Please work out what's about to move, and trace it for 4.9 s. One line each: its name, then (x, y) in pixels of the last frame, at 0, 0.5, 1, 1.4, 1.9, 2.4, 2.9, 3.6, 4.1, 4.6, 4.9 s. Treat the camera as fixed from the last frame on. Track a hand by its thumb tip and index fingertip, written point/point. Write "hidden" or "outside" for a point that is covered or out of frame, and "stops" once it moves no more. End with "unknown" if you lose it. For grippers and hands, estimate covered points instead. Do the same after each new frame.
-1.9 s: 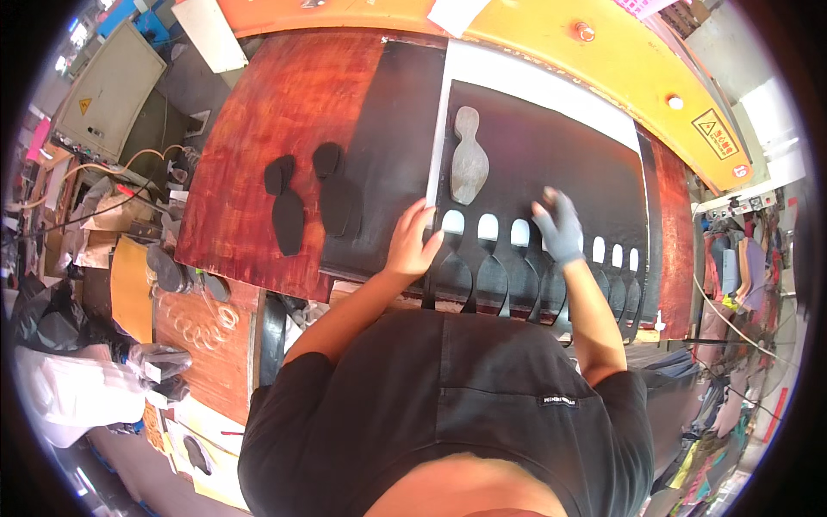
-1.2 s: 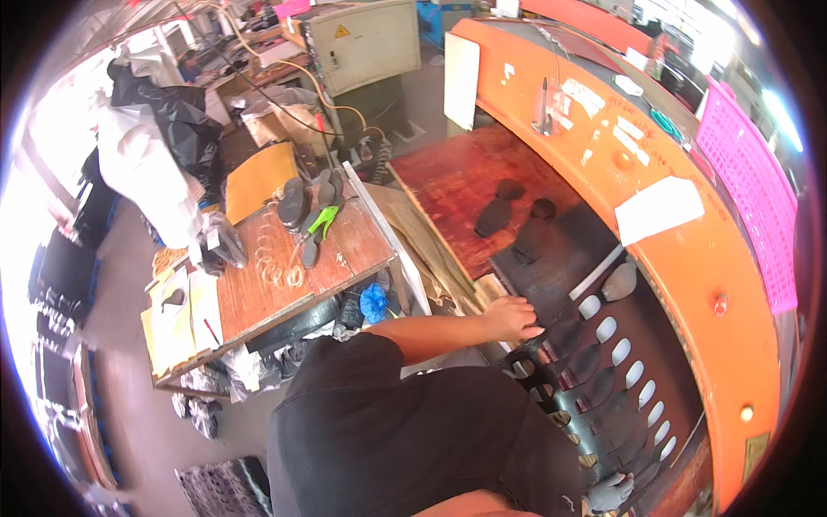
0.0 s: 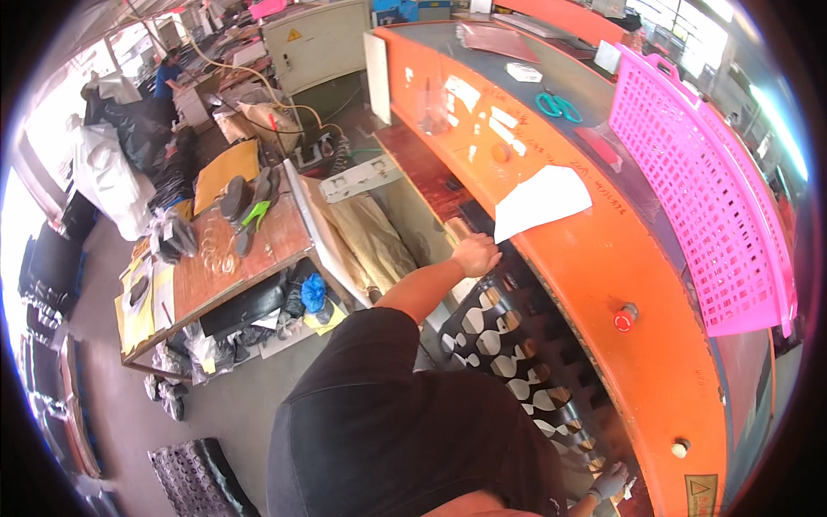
sole-shaped metal cutting die: (514, 261) (514, 261) (514, 261) (514, 261) (514, 261) (532, 258) (527, 252) (536, 232) stops
red wooden sliding press table with cutting mat: (523, 291) (506, 291) (483, 304) (492, 294) (496, 273) (496, 273) (496, 273) (496, 273) (504, 306) (497, 296) (542, 262)
black sheet with sole-shaped cutouts: (549, 355) (543, 356) (523, 364) (533, 359) (535, 338) (535, 338) (535, 338) (535, 338) (527, 350) (541, 357) (578, 320)
left hand: (498, 258)/(489, 257) (492, 266)/(486, 264) (412, 294)/(404, 293) (404, 314)/(401, 312) (469, 283)/(479, 275) (469, 294)/(481, 286) (466, 293)/(477, 285) (466, 290)/(476, 276) (399, 308)/(391, 304) (473, 286)/(461, 286) (533, 245)/(522, 246)
right hand: (619, 462)/(622, 464) (616, 464)/(614, 466) (569, 506)/(565, 506) outside (537, 303)/(564, 294) (529, 283)/(556, 278) (516, 298)/(549, 287) (558, 347)/(575, 341) (541, 493)/(551, 498) (670, 450)/(674, 443) (643, 435)/(649, 436)

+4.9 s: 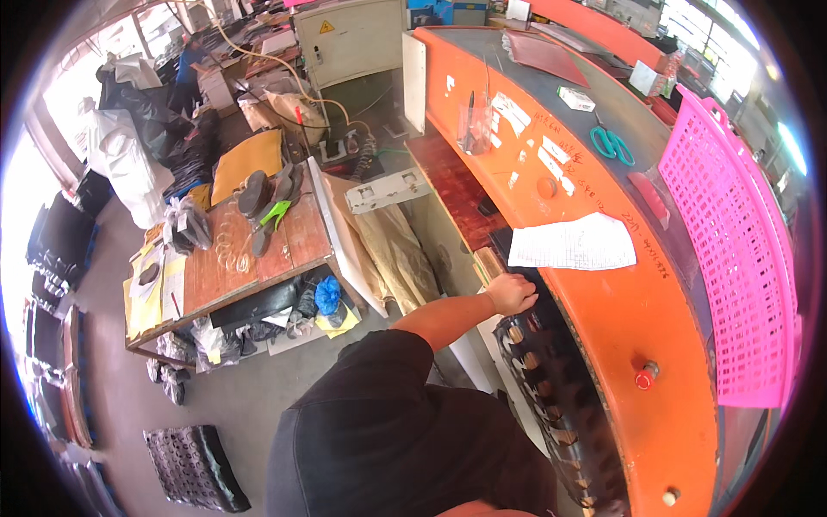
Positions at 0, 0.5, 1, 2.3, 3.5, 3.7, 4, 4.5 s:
sole-shaped metal cutting die: (486, 386) (486, 386) (486, 386) (486, 386) (477, 402) (477, 404) (479, 402) (488, 395)
red wooden sliding press table with cutting mat: (543, 317) (544, 320) (534, 314) (431, 366) (459, 370) stops
black sheet with sole-shaped cutouts: (569, 388) (561, 386) (566, 390) (457, 448) (460, 441) stops
left hand: (536, 296)/(524, 295) (538, 293)/(524, 291) (488, 332)/(473, 329) (339, 377)/(334, 372) (444, 364)/(461, 352) (444, 364)/(461, 351) unknown
right hand: (613, 502)/(620, 504) (617, 489)/(617, 491) outside outside (495, 381)/(528, 374) (489, 381)/(516, 378) (487, 382)/(512, 381) (490, 381)/(520, 379)

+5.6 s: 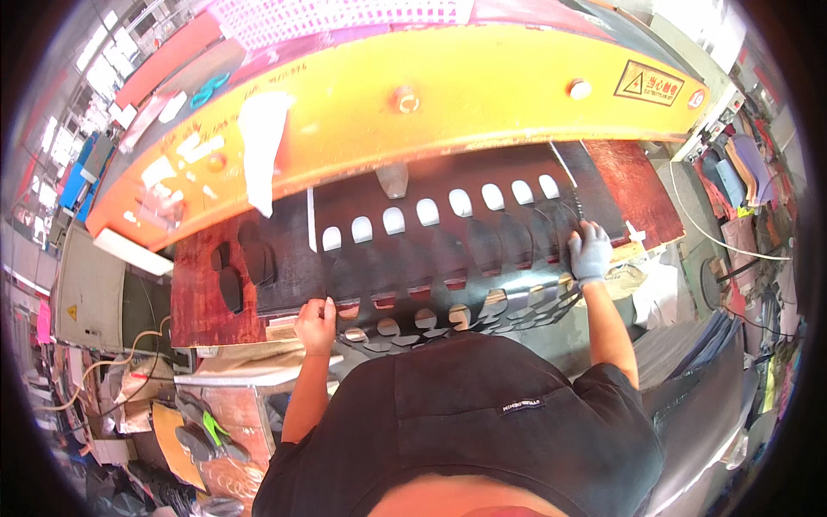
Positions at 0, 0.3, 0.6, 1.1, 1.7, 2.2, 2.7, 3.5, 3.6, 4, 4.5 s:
sole-shaped metal cutting die: (393, 178) (393, 178) (393, 178) (393, 178) (393, 178) (393, 178) (409, 182) (437, 175) (446, 175) stops
red wooden sliding press table with cutting mat: (407, 239) (428, 254) (409, 245) (390, 243) (405, 292) (401, 217) (401, 217) (401, 217) (401, 217) (421, 237) (435, 233)
black sheet with sole-shaped cutouts: (450, 239) (470, 249) (483, 244) (471, 228) (468, 260) (458, 237) (458, 237) (458, 237) (458, 237) (459, 245) (457, 233)
left hand: (330, 304)/(326, 312) (343, 286)/(339, 295) (364, 249)/(356, 259) (366, 241)/(358, 252) (361, 340)/(356, 352) (365, 299)/(348, 284) (409, 234)/(398, 213) (406, 235)/(399, 214) (392, 245)/(383, 224) (345, 348)/(341, 354) (309, 296)/(306, 312)
right hand: (580, 240)/(586, 230) (630, 151)/(632, 143) (623, 222)/(626, 216) (618, 206)/(619, 205) (629, 274)/(627, 278) (600, 226)/(606, 216) (402, 190)/(408, 166) (435, 184)/(444, 156) (462, 183)/(473, 154) (620, 267)/(626, 264) (607, 227)/(609, 233)

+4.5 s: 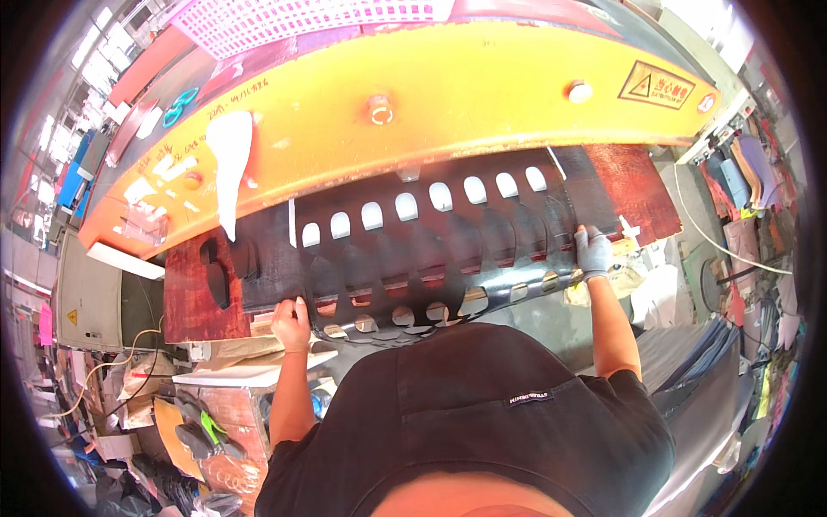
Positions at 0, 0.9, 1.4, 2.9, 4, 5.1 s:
sole-shaped metal cutting die: (408, 174) (408, 174) (390, 193) (431, 189) (440, 178) hidden
red wooden sliding press table with cutting mat: (407, 239) (346, 245) (330, 249) (293, 307) stops
black sheet with sole-shaped cutouts: (433, 239) (394, 244) (406, 241) stops
left hand: (299, 299)/(297, 314) (300, 311)/(296, 325) (325, 344)/(320, 358) (349, 320)/(344, 331) (356, 296)/(346, 300) (356, 309)/(348, 314)
right hand: (581, 228)/(585, 234) (480, 226)/(492, 197) (431, 233)/(430, 185) (446, 197)/(438, 163) (447, 186)/(453, 153) outside

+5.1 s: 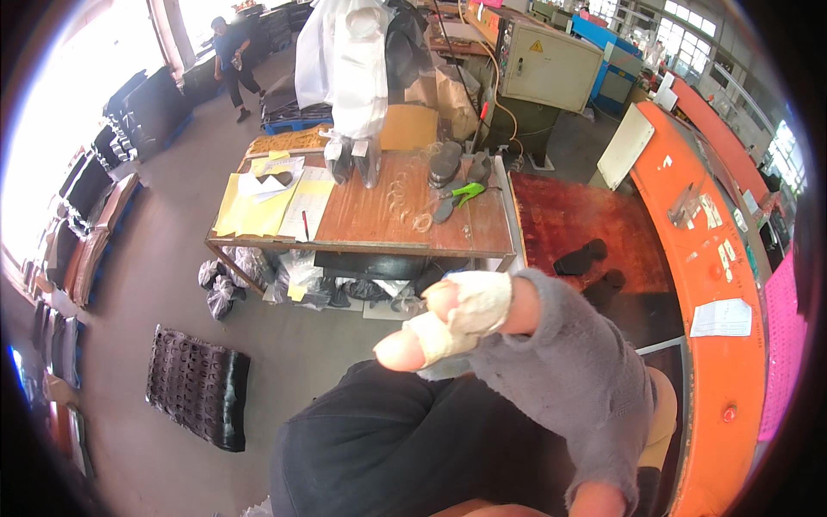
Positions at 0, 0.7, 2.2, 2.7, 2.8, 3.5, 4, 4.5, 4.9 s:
red wooden sliding press table with cutting mat: (633, 323) (633, 323) (633, 323) (633, 323) (633, 323) (646, 380) (632, 393) (635, 421) (601, 467)
black sheet with sole-shaped cutouts: (628, 425) (628, 425) (628, 425) (628, 425) (628, 425) (628, 425) (620, 432) (624, 437) (593, 458)
left hand: (565, 375)/(559, 365) (566, 375)/(558, 368) (573, 377)/(565, 371) (561, 370)/(549, 366) (560, 363)/(550, 357) (560, 342)/(552, 337) (563, 338)/(555, 334) (593, 309)/(581, 305) (618, 326)/(610, 318)
right hand: (615, 507)/(381, 237) outside/(420, 337) (309, 474)/(275, 441) (417, 432)/(380, 386) (543, 362)/(514, 313) (616, 459)/(633, 461) outside outside outside

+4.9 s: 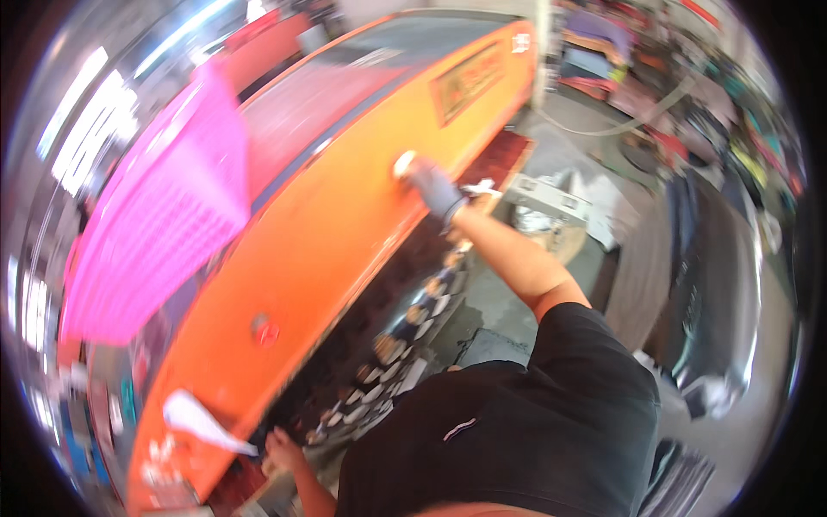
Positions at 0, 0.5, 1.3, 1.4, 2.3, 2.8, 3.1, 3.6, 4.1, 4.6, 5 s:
sole-shaped metal cutting die: (296, 343) (296, 343) (296, 343) (296, 343) (329, 364) (328, 344) (339, 338) (342, 335) (329, 312) hidden hidden
red wooden sliding press table with cutting mat: (381, 317) (400, 248) (342, 420) (330, 395) (332, 403) (332, 403) (332, 403) (332, 403) (329, 376) (391, 377) (354, 371)
black sheet with sole-shaped cutouts: (381, 336) (396, 287) (364, 396) (360, 370) (373, 376) (373, 376) (373, 376) (373, 376) (364, 360) (413, 372) (395, 333)
left hand: (278, 434)/(279, 439) (281, 402)/(268, 409) (309, 499)/(315, 508) (312, 487)/(318, 496) (360, 501)/(363, 510) (343, 464)/(324, 462) (338, 463)/(323, 460) (335, 465)/(320, 462) (324, 470)/(321, 472) (354, 491)/(346, 495) (304, 424)/(299, 431)
right hand: (409, 171)/(405, 178) (435, 197)/(443, 202) (490, 316)/(496, 314) (493, 294)/(499, 292) (337, 375)/(323, 349) (325, 352)/(321, 339) (342, 357)/(332, 332) (342, 355)/(334, 328) (469, 304)/(472, 289) (486, 230)/(482, 229) (483, 210)/(482, 204)

